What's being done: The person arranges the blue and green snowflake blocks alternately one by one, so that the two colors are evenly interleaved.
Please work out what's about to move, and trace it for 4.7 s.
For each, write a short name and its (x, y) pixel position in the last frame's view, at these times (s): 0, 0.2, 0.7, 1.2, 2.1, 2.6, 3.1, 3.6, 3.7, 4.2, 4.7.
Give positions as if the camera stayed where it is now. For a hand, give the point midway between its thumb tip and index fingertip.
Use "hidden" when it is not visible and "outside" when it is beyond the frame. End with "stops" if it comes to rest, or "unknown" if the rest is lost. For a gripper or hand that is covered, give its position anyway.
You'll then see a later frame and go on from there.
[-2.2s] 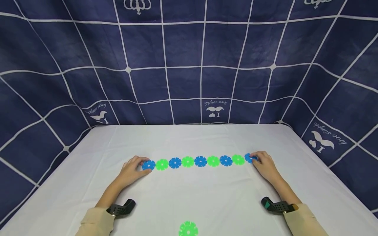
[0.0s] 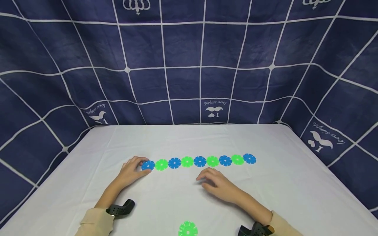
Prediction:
green snowflake block: (188, 229) (188, 229) (188, 229) (188, 227) (191, 217) (195, 207) (208, 188) (230, 166) (234, 164) (258, 151) (264, 155)
right hand: (197, 185) (190, 195) (180, 220) (183, 223) (186, 220) (191, 211) (204, 191) (227, 168) (231, 165) (257, 151) (264, 155)

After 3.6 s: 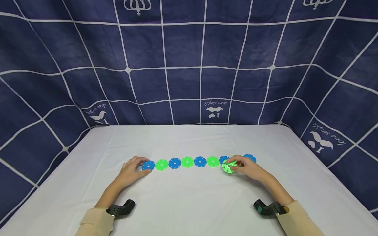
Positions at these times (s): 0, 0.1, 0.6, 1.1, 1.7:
green snowflake block: (230, 167) (234, 165) (258, 151) (264, 155) (263, 157)
right hand: (227, 168) (231, 165) (257, 151) (264, 155) (264, 157)

